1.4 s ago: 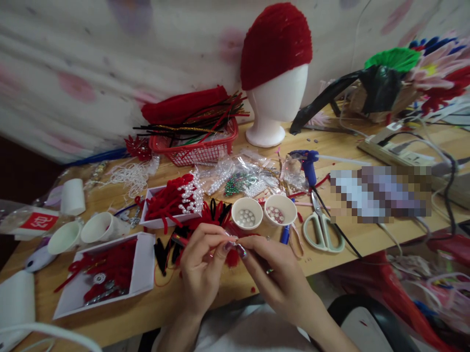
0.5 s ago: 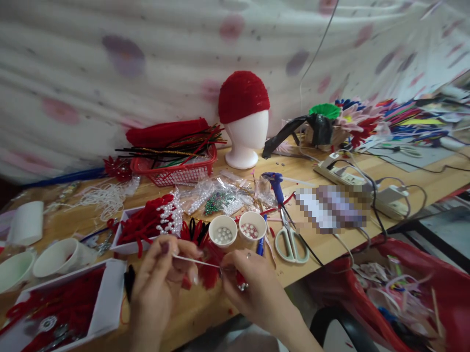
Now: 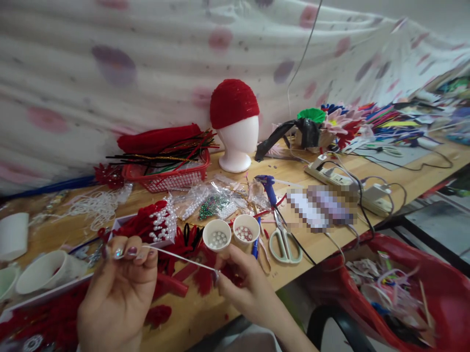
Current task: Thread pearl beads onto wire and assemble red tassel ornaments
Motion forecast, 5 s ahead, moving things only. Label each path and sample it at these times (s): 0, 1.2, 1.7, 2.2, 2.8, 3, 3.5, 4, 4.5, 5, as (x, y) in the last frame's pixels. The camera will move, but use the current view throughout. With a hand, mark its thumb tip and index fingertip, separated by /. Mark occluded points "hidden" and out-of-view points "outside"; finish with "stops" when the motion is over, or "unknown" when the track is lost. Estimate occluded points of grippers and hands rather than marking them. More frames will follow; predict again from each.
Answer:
white cord with beads: (184, 258) (202, 242) (199, 240) (197, 295) (187, 287) (186, 290) (193, 290) (192, 291) (204, 280) (212, 271)
left hand: (124, 249)/(104, 255) (158, 182)/(161, 195) (162, 189)/(164, 207) (188, 285)/(192, 299) (175, 280)/(179, 302) (147, 275)/(155, 289) (72, 264)/(71, 266) (42, 261)/(40, 277) (187, 278)/(186, 282) (198, 260)/(199, 261)
right hand: (215, 279)/(217, 279) (210, 288)/(209, 262) (209, 289)/(209, 256) (196, 301)/(195, 293) (190, 292)/(189, 296) (193, 290)/(189, 296) (199, 289)/(195, 298) (200, 289)/(194, 297) (211, 282)/(207, 290) (215, 275)/(212, 283)

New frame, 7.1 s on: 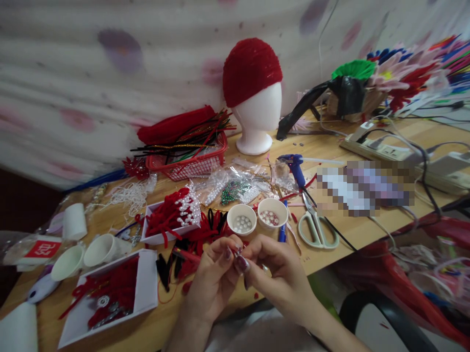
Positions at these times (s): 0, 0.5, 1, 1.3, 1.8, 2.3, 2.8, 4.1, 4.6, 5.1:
right hand: (238, 260)/(244, 265) (239, 260)/(238, 264) (244, 261)/(241, 267) (243, 261)/(236, 266) (243, 263)/(232, 265) (247, 269)/(233, 269) (244, 267)/(234, 265) (248, 267)/(238, 267) (248, 258)/(240, 260) (245, 261)/(241, 270)

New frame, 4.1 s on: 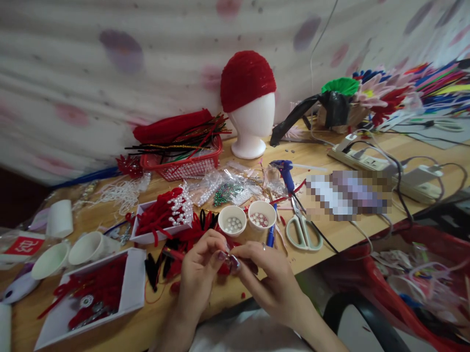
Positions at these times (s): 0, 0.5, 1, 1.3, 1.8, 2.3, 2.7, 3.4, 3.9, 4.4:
white cord with beads: (228, 256) (228, 254) (226, 256) (228, 255) (227, 258) (226, 265) (207, 254) (202, 238) (203, 271) (180, 283)
left hand: (224, 249)/(226, 255) (225, 247)/(225, 252) (221, 250)/(222, 251) (225, 247)/(221, 253) (227, 250)/(224, 261) (224, 251)/(221, 262) (173, 244)/(171, 243) (163, 205)/(166, 215) (200, 263)/(192, 254) (80, 294)/(95, 285)
right hand: (235, 264)/(226, 263) (236, 256)/(228, 257) (232, 258)/(228, 266) (232, 260)/(227, 269) (235, 264)/(226, 262) (235, 269)/(229, 272) (240, 272)/(236, 276) (227, 277)/(223, 252) (198, 278)/(203, 275) (178, 281)/(190, 287)

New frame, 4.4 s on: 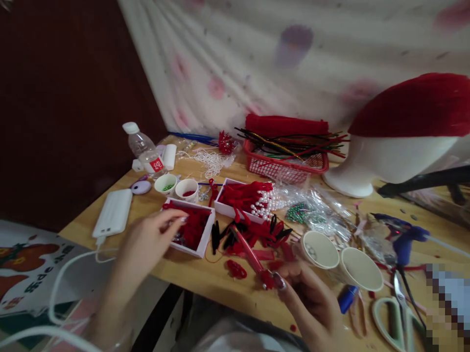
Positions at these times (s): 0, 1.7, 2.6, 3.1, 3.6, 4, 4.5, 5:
white cord with beads: (270, 277) (287, 288) (318, 299) (316, 286) (317, 287) (316, 289) (320, 294) (326, 300)
left hand: (183, 222)/(188, 221) (187, 209)/(180, 215) (313, 271)/(303, 277) (319, 275)/(309, 274) (323, 280)/(309, 276) (322, 282)/(314, 287) (325, 288)/(318, 290) (330, 293)/(321, 296)
right hand: (277, 275)/(273, 286) (300, 289)/(286, 296) (330, 303)/(306, 304) (314, 292)/(308, 303) (316, 292)/(312, 306) (316, 291)/(314, 307) (320, 297)/(318, 312) (333, 301)/(316, 308)

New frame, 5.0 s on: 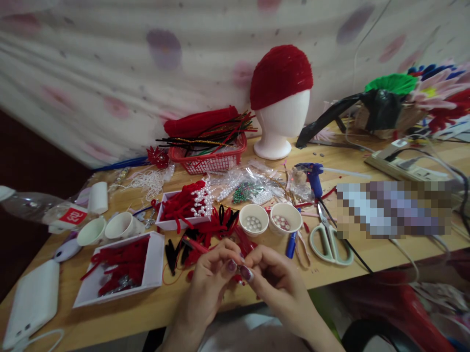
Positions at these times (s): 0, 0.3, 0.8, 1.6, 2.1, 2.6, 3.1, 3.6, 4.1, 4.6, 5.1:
white cord with beads: (242, 266) (240, 264) (237, 261) (236, 257) (236, 257) (235, 255) (237, 259) (234, 261) (238, 261) (229, 261) (233, 271)
left hand: (238, 260)/(240, 264) (235, 260)/(237, 263) (233, 254)/(238, 256) (233, 252)/(234, 256) (232, 251)/(234, 258) (229, 250)/(232, 253) (230, 252)/(231, 254) (231, 258)/(228, 257) (236, 259)/(238, 263) (224, 251)/(222, 252) (221, 259)/(214, 262)
right hand: (240, 266)/(243, 276) (241, 266)/(240, 276) (242, 264)/(237, 269) (242, 262)/(234, 267) (244, 263)/(235, 264) (247, 265)/(234, 261) (245, 262)/(235, 260) (249, 267)/(237, 267) (251, 267)/(239, 270) (244, 268)/(236, 263) (287, 262)/(283, 263)

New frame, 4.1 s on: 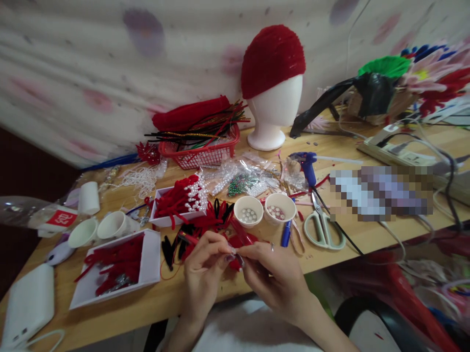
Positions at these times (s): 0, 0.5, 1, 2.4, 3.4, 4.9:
white cord with beads: (234, 252) (225, 253) (229, 263) (236, 270) (241, 267) (238, 275)
left hand: (231, 250)/(233, 255) (219, 243)/(218, 245) (216, 252)/(210, 255) (229, 259)/(224, 261) (233, 256)/(228, 259) (233, 266)/(227, 262)
right hand: (246, 258)/(234, 261) (240, 259)/(231, 254) (282, 250)/(278, 252) (300, 221)/(297, 225) (295, 215)/(290, 213) (321, 270)/(313, 270)

